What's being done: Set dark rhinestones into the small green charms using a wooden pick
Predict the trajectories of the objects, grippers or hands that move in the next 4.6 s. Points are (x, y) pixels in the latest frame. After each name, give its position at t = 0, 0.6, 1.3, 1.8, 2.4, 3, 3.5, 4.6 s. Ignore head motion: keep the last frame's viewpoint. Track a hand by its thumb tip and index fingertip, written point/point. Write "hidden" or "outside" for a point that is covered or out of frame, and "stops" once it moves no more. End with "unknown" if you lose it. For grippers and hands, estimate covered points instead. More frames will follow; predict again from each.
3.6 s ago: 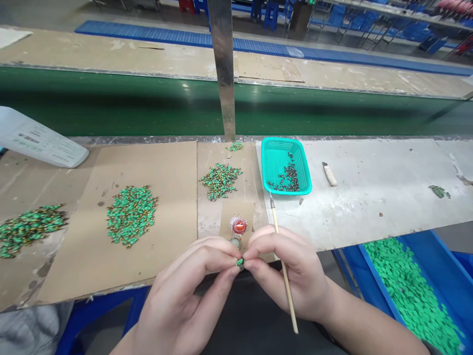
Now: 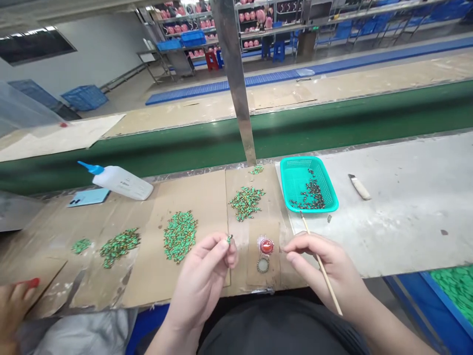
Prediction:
thin wooden pick with dark tip: (320, 262) (324, 268) (334, 260) (332, 261) (324, 237) (297, 225) (298, 227) (308, 250)
small green charm: hidden hidden hidden hidden (197, 232) (248, 259) (246, 257) (259, 268)
left hand: (232, 236)/(229, 252) (237, 216)/(234, 221) (191, 210)/(187, 205) (182, 209)/(180, 206) (202, 237)/(198, 235) (254, 265)/(248, 265) (247, 260)/(243, 263) (264, 264)/(257, 278)
right hand: (288, 252)/(284, 259) (292, 255)/(288, 264) (305, 243)/(302, 246) (303, 246)/(301, 252) (301, 236)/(292, 237) (283, 227)/(288, 233) (283, 229)/(289, 234) (290, 258)/(296, 256)

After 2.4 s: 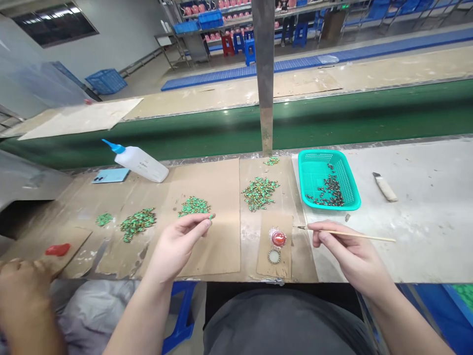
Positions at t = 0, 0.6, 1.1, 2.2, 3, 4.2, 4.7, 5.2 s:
thin wooden pick with dark tip: (346, 234) (315, 219) (315, 221) (333, 245) (346, 251) (350, 253) (353, 253) (353, 255)
small green charm: (211, 216) (261, 247) (259, 245) (276, 257) (278, 258) stops
left hand: (217, 221)/(211, 219) (267, 253)/(261, 253) (260, 248)/(255, 250) (282, 253)/(273, 266) (281, 254)/(278, 264) (282, 256)/(280, 266) stops
right hand: (320, 231)/(309, 231) (300, 219)/(303, 226) (300, 222)/(304, 228) (312, 251)/(319, 249) (307, 262)/(310, 256) (306, 265)/(315, 261) stops

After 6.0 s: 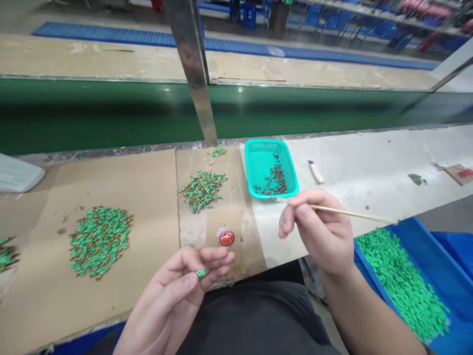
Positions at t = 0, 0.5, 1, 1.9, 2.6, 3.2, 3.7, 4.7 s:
thin wooden pick with dark tip: (336, 211) (268, 175) (262, 174) (284, 258) (276, 265) (270, 262) (278, 264) (278, 273)
small green charm: (200, 273) (196, 268) (192, 262) (226, 273) (227, 272) (225, 271) (226, 272) (229, 277)
tiny dark rhinestone: hidden hidden hidden (241, 266) (232, 272) (227, 271) (232, 272) (232, 277)
right hand: (293, 205)/(288, 206) (257, 184)/(257, 183) (248, 183)/(251, 178) (241, 269)/(243, 275) (236, 272)/(233, 282) (235, 270)/(227, 283) (232, 272)/(234, 283) (231, 280)/(235, 290)

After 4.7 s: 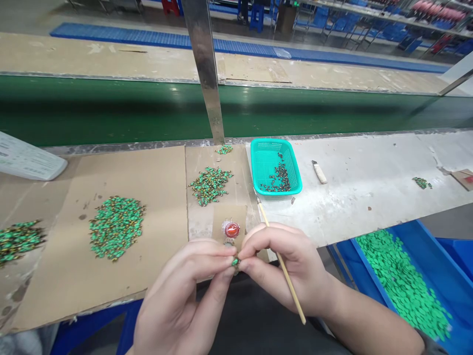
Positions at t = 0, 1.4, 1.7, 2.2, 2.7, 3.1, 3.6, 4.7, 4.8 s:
thin wooden pick with dark tip: (280, 258) (272, 251) (273, 250) (285, 235) (287, 237) (291, 239) (290, 234) (283, 230) (284, 223)
small green charm: (235, 261) (231, 256) (234, 253) (223, 242) (217, 229) (196, 190) hidden hidden hidden
tiny dark rhinestone: (238, 261) (235, 255) (237, 252) (224, 237) (217, 225) hidden hidden hidden hidden
left hand: (219, 267)/(236, 267) (232, 254)/(232, 270) (232, 253)/(236, 266) (228, 241)/(231, 254) (219, 222)/(216, 236) (193, 190)/(187, 184) (109, 204)/(102, 199) (135, 217)/(131, 220) (141, 220)/(137, 221)
right hand: (237, 263)/(241, 271) (233, 258)/(237, 268) (239, 254)/(242, 263) (254, 233)/(248, 236) (260, 236)/(257, 241) (277, 225)/(259, 236) (270, 221)/(263, 231) (261, 223)/(255, 225) (265, 220)/(256, 220)

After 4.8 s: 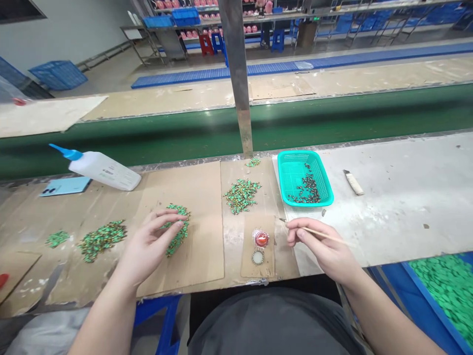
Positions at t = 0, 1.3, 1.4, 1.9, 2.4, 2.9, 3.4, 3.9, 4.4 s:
thin wooden pick with dark tip: (316, 233) (299, 224) (300, 227) (302, 245) (302, 245) (310, 248) stops
small green charm: (186, 220) (246, 248) (248, 249) (255, 265) (255, 266) (257, 267) stops
left hand: (191, 221)/(186, 223) (251, 248)/(246, 256) (253, 249)/(248, 259) (258, 262)/(254, 274) (258, 262)/(254, 274) (260, 263)/(257, 274) stops
right hand: (295, 228)/(286, 228) (285, 228)/(289, 229) (286, 231)/(291, 232) (288, 253)/(294, 252) (285, 253)/(291, 253) (283, 262)/(284, 261) (284, 262)/(287, 260) stops

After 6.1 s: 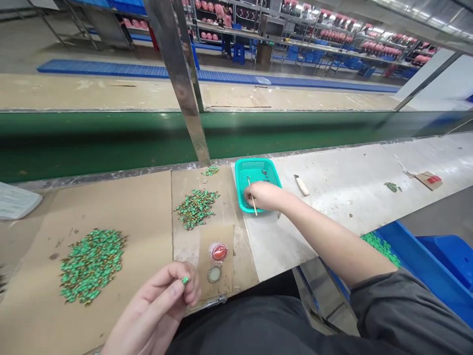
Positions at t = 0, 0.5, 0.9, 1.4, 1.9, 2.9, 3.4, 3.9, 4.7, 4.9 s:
thin wooden pick with dark tip: (252, 196) (265, 256) (259, 272) (253, 278) (246, 280) (247, 283) (256, 280) (255, 292) stops
small green charm: (186, 280) (206, 289) (214, 283) (217, 285) (215, 286) (213, 288) (214, 285) (216, 296) (215, 302) (215, 302)
tiny dark rhinestone: hidden (232, 264) (223, 277) (217, 284) (216, 285) (213, 286) (219, 283) (219, 295) (221, 302) (220, 302)
left hand: (186, 273)/(183, 289) (204, 285)/(203, 303) (215, 283)/(213, 299) (216, 283)/(217, 299) (222, 281)/(213, 306) (218, 281)/(212, 305) (214, 286)/(215, 294) (204, 303)/(215, 301) (205, 310)/(212, 306) (203, 304)/(216, 307)
right hand: (241, 203)/(243, 198) (235, 261)/(234, 266) (223, 276)/(222, 281) (221, 283)/(218, 293) (223, 279)/(212, 294) (223, 285)/(212, 298) (220, 282)/(220, 285) (215, 298)/(218, 302) (218, 306)/(221, 307) (218, 304)/(219, 305)

